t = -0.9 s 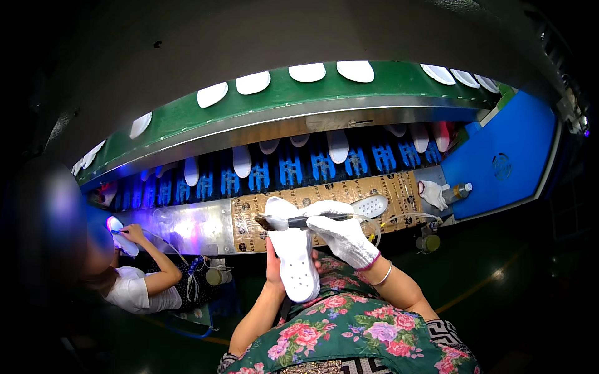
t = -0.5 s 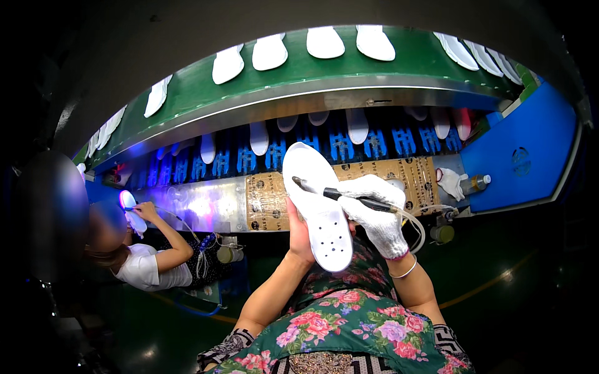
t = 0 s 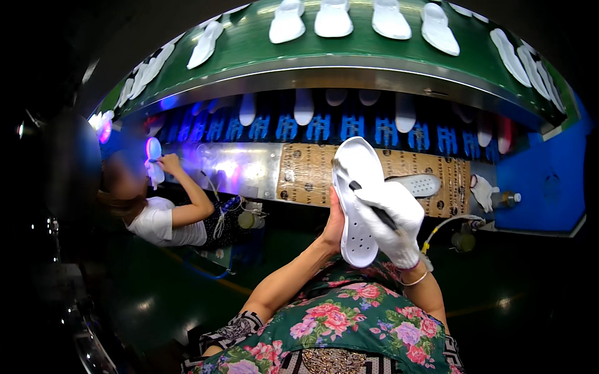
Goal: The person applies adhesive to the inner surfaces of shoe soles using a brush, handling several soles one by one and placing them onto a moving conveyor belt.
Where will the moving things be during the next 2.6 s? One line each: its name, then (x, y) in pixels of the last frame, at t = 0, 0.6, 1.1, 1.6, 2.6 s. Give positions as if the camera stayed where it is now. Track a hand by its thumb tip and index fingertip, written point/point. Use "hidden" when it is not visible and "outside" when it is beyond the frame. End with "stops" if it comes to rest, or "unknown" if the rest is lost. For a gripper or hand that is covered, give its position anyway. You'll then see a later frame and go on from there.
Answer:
white perforated shoe sole: (358, 201) (317, 194) (293, 179) (268, 172) (275, 158)
black glue brush with feed tube: (365, 197) (335, 184) (307, 204) (303, 196) (306, 215)
left hand: (329, 184)/(370, 181) (278, 184)/(334, 175) (258, 176)/(313, 164) (240, 180)/(299, 165) (236, 155)/(297, 152)
right hand: (363, 204)/(364, 195) (337, 197)/(336, 187) (311, 217)/(305, 205) (307, 210)/(302, 196) (299, 225)/(296, 214)

